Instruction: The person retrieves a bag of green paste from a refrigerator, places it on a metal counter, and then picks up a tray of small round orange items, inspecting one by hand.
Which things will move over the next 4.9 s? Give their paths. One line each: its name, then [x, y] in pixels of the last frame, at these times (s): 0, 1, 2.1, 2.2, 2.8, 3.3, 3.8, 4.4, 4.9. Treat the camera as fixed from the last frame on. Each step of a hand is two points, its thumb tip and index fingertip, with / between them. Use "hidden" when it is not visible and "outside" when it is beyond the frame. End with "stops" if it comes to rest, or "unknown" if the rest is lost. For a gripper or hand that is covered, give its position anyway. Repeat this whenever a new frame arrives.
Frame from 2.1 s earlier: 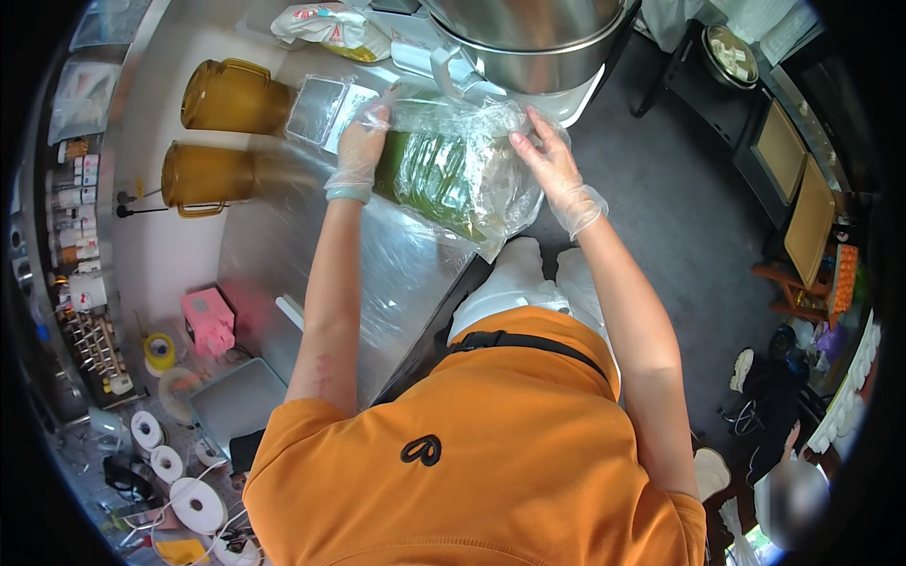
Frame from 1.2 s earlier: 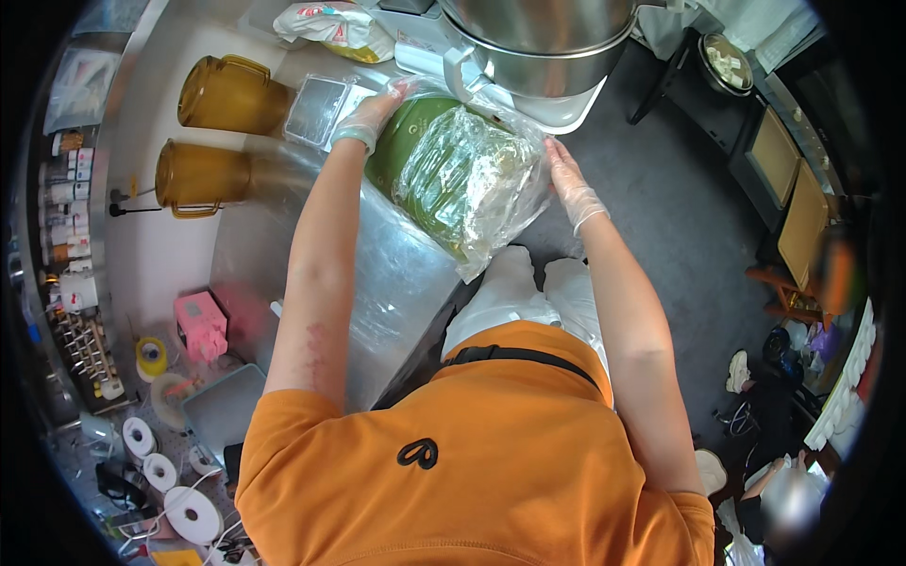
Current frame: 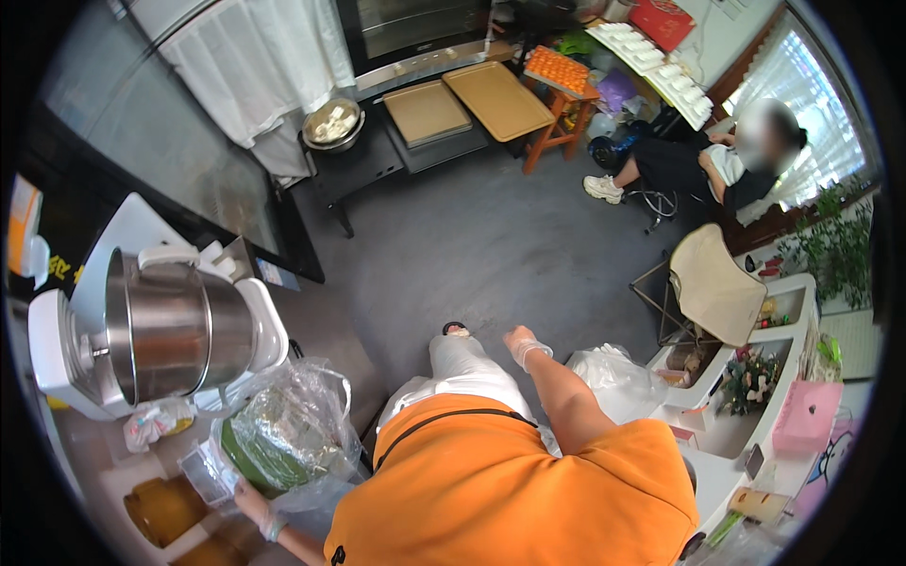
green paste in clear plastic bag: [283, 436] [243, 439] [272, 455] [272, 451] [282, 434] stops
left hand: [236, 476]/[241, 480] [281, 401]/[261, 383] [281, 464]/[257, 470] [279, 460]/[264, 463] [310, 437]/[302, 438] [355, 429]/[333, 423] [300, 437]/[294, 439] [329, 409]/[329, 410] [325, 412]/[323, 412]
right hand: [505, 333]/[510, 333] [507, 313]/[505, 306] [266, 410]/[265, 408] [273, 405]/[270, 405] [291, 410]/[279, 416] [324, 357]/[310, 343] [320, 356]/[311, 349] [332, 387]/[318, 387] [337, 394]/[319, 394]

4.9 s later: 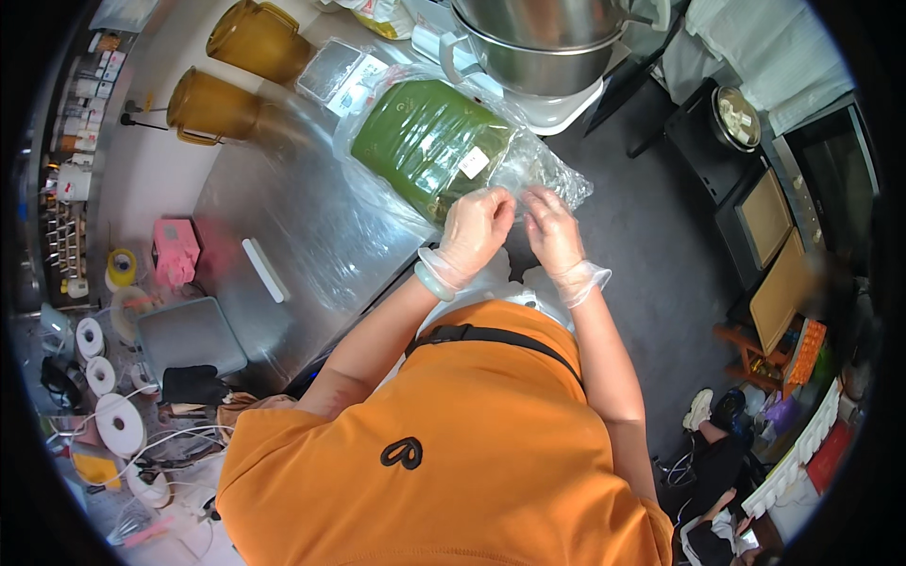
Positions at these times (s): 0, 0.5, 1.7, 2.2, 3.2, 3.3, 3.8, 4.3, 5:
left hand: [509, 208]/[507, 206] [501, 206]/[495, 206] [514, 217]/[505, 219] [517, 220]/[508, 222] [442, 172]/[440, 171] [437, 176]/[435, 174] [480, 207]/[483, 204] [632, 299]/[657, 286] [750, 431]/[761, 430]
right hand: [530, 215]/[524, 194] [526, 217]/[518, 199] [518, 223]/[516, 215] [529, 225]/[524, 212] [463, 145]/[472, 134] [459, 143]/[471, 136] [536, 237]/[541, 229] [550, 411]/[545, 420] [632, 422]/[628, 423]

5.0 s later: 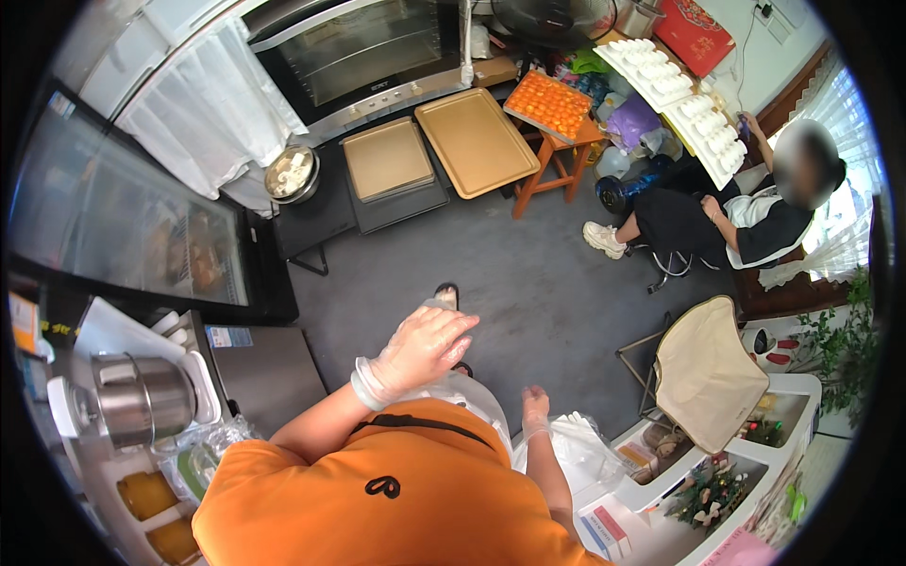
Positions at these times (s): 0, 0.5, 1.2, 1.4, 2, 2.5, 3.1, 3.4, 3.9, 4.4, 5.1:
square tray of orange balls: [548, 105] [548, 105] [548, 105] [549, 102] [548, 110] [548, 110] [548, 110] [548, 110] [546, 121] [546, 131] [552, 125]
left hand: [465, 343]/[474, 320] [511, 158]/[520, 143] [542, 110]/[541, 93] [547, 115]/[541, 98] [541, 121]/[532, 104] [541, 124]/[533, 107] [536, 112]/[526, 94] [533, 106]/[522, 90] [507, 101]/[501, 108] [509, 108]/[505, 118] [511, 113]/[503, 121]
right hand: [524, 387]/[530, 386] [566, 258]/[571, 262] [561, 138]/[571, 124] [558, 133]/[567, 119] [550, 130]/[559, 115] unknown

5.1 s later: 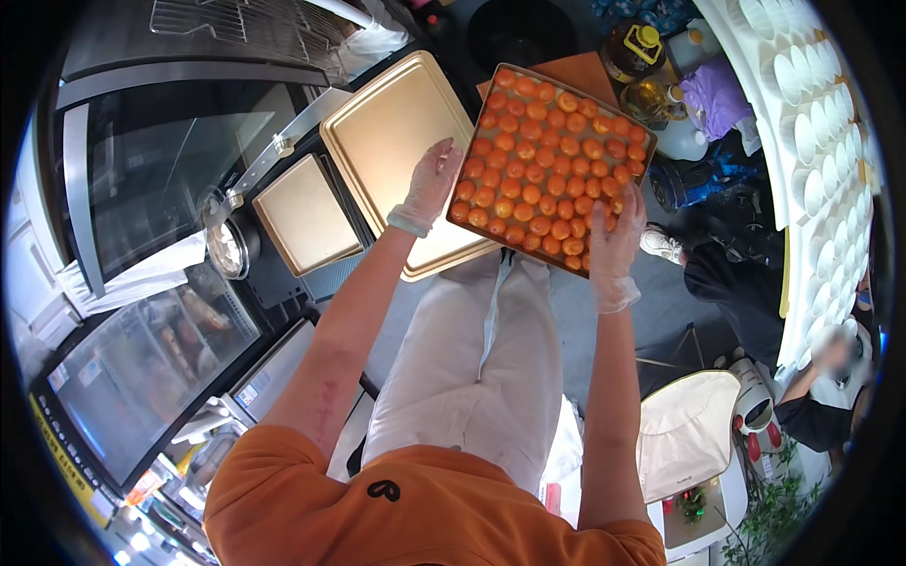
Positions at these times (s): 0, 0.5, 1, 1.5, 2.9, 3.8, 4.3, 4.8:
small orange ball: hidden hidden hidden [533, 97] [509, 156] [518, 166] [517, 167] [508, 173]
left hand: [459, 153]/[454, 148] [443, 186]/[436, 176] [429, 212]/[425, 203] [425, 211]/[421, 202] [504, 174]/[493, 159] [501, 167]/[504, 154] [493, 162]/[503, 152] [480, 164]/[506, 164]
right hand: [604, 205]/[624, 190] [525, 134]/[537, 109] [517, 110]/[525, 89] [516, 108]/[528, 94] [509, 180]/[511, 134] [523, 183]/[518, 139] [516, 189]/[535, 132] [515, 194]/[525, 154]

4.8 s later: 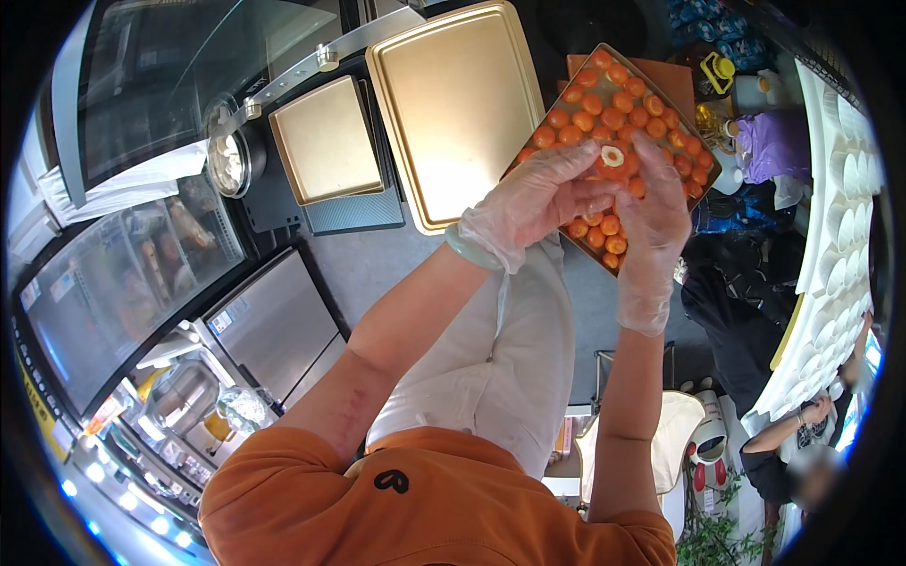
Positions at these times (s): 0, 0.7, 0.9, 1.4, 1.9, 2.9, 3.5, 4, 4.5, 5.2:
small orange ball: [612, 161] [608, 167] [608, 169] [604, 163] [603, 160] [601, 162] [595, 89] [600, 64] stops
left hand: [586, 142]/[607, 151] [611, 198]/[613, 149] [610, 200]/[612, 153] [608, 190]/[608, 146] [607, 177]/[610, 142] [597, 164]/[607, 147] [605, 94]/[602, 84] [600, 74]/[600, 67] [550, 92]/[542, 82] [535, 171]/[536, 150]
right hand: [615, 187]/[638, 150] [619, 184]/[624, 171] [619, 185]/[623, 172] [624, 183]/[633, 158] [618, 184]/[624, 163] [625, 181]/[633, 168] [666, 221]/[672, 206] [688, 250]/[690, 237] [690, 218]/[687, 202] [564, 177]/[576, 152]

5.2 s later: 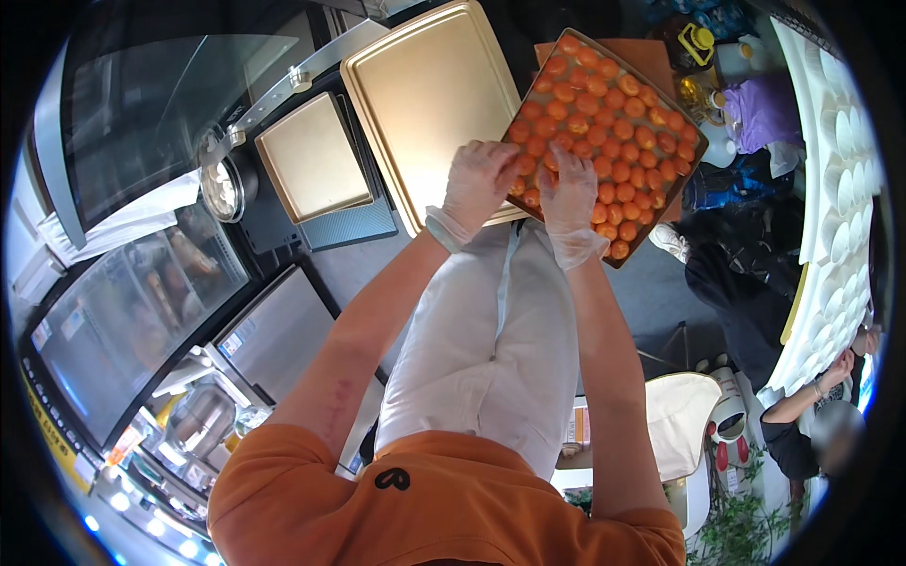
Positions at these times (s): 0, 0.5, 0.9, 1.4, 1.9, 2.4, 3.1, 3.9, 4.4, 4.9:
small orange ball: hidden hidden [516, 149] [514, 162] [518, 162] [552, 178] [511, 145] [489, 159] [488, 157] [518, 163]
small orange ball: hidden hidden hidden hidden hidden hidden hidden hidden [548, 132] [574, 168]
left hand: [515, 167]/[513, 145] [532, 176]/[528, 148] [526, 174]/[524, 142] [520, 170]/[517, 137] [515, 167]/[522, 147] [538, 169]/[561, 163] [508, 128]/[523, 135] [504, 159]/[501, 152] [503, 170]/[496, 148] [518, 176]/[518, 152]
right hand: [546, 169]/[555, 142] [560, 182]/[571, 154] [568, 193]/[579, 167] [561, 193]/[577, 165] [562, 200]/[578, 176] [540, 201]/[572, 157] [574, 203]/[608, 171] [526, 162]/[541, 136] [529, 152]/[546, 129] [573, 175]/[581, 156]

